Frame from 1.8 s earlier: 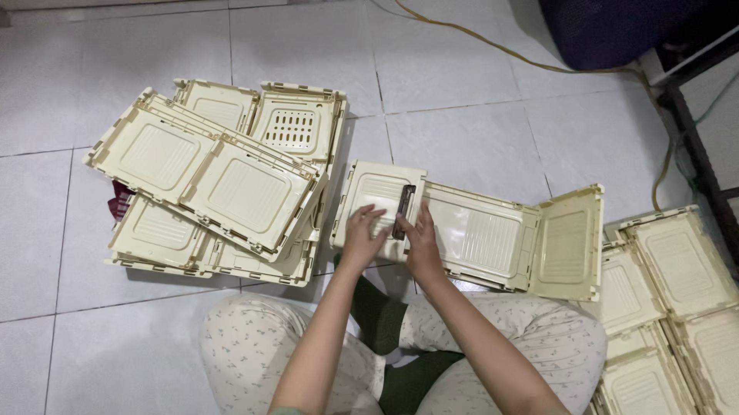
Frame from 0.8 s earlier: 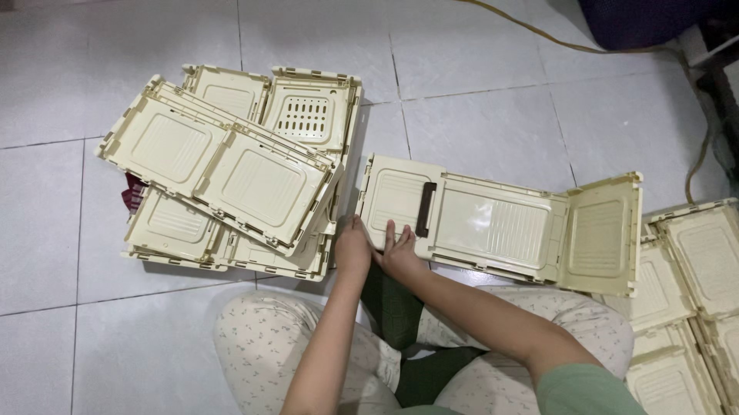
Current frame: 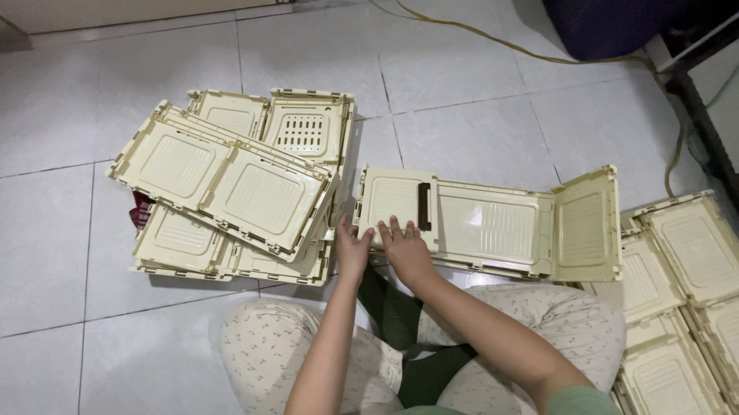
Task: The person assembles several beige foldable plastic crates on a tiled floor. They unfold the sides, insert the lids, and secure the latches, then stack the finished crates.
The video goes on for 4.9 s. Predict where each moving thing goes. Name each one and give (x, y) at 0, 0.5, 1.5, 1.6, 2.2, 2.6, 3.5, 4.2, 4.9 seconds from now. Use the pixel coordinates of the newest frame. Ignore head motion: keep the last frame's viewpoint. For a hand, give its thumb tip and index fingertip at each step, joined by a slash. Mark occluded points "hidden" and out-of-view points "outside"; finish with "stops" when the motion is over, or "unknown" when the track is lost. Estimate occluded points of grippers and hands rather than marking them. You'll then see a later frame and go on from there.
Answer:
beige crate panel with brown handle: (396, 207) (404, 181) (403, 216) (403, 215) (399, 206) stops
beige crate panel with brown handle: (584, 228) (584, 228) (584, 228) (584, 228) (567, 221) (510, 220) (504, 224) (499, 231) (507, 221)
left hand: (370, 229)/(350, 216) (385, 228)/(387, 210) (382, 238)/(387, 232) (403, 242)/(408, 231) (526, 251)/(520, 232) (494, 214)/(467, 186) (476, 197)/(457, 190) (521, 199)/(503, 184) (539, 192)/(521, 176)
right hand: (394, 244)/(383, 221) (420, 236)/(428, 207) (458, 237)/(470, 213) (490, 234)/(496, 210) (580, 215)/(565, 210) (520, 220)/(542, 194) (535, 211)/(539, 190) (530, 210)/(532, 196) (542, 196)/(525, 200)

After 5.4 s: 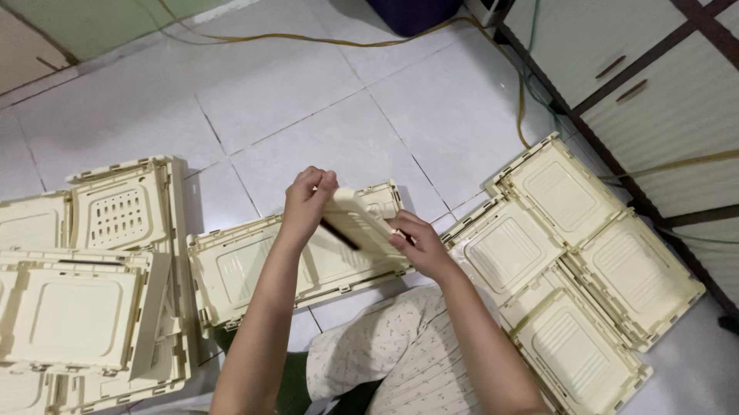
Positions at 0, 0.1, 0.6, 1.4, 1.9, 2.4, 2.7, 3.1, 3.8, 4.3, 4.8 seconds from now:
beige foldable plastic crate: (303, 254) (303, 254) (303, 254) (308, 252) (316, 240) (455, 219) (523, 255) (562, 275) (526, 245) stops
beige crate panel with brown handle: (242, 271) (242, 271) (242, 271) (260, 266) (261, 252) (396, 201) (472, 218) (520, 232) (519, 225) (519, 225) hidden
beige crate panel with brown handle: (360, 226) (352, 228) (346, 240) (359, 234) (369, 229) (516, 236) (573, 287) (604, 315) (602, 312) (602, 312) hidden
beige foldable plastic crate: (40, 314) (40, 314) (40, 314) (40, 314) (40, 314) (40, 314) (40, 314) (40, 314) (40, 314) (40, 314) (23, 298)
left hand: (333, 174)/(335, 189) (316, 188)/(320, 196) (249, 275)/(245, 265) (240, 279)/(203, 280) (245, 262)/(198, 262) (363, 202)/(333, 178) (443, 208)/(420, 179) (490, 221)/(483, 183) (440, 228)/(430, 193) (230, 279)/(214, 260) (66, 335)/(75, 334)
right hand: (390, 238)/(383, 230) (379, 253)/(368, 237) (361, 282)/(344, 274) (396, 219)/(420, 210) (409, 209)/(429, 203) (564, 237)/(579, 246) (618, 303)/(616, 307) (636, 342)/(634, 350) (548, 271)/(575, 262) (325, 265)/(327, 242) (175, 288)/(189, 264)

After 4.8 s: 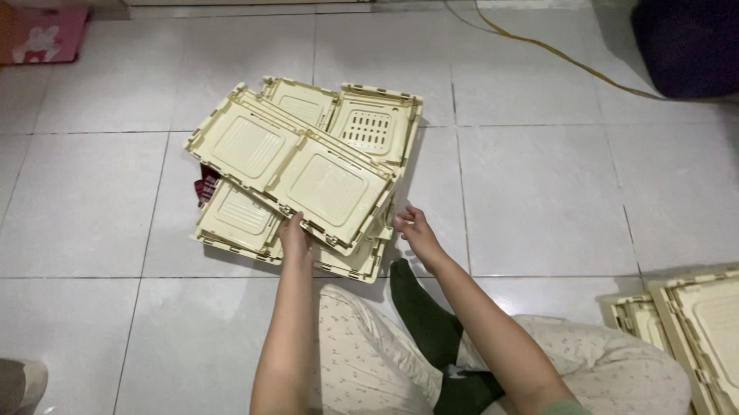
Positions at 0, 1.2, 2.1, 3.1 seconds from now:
beige foldable plastic crate: (291, 167) (370, 160) (513, 223) (524, 222)
left hand: (300, 210)/(301, 212) (380, 203)/(356, 195) (408, 200)/(400, 184) (352, 204)/(348, 177)
right hand: (400, 219)/(407, 206) (463, 204)/(471, 189) (615, 250)/(620, 232) (423, 216)/(425, 191)

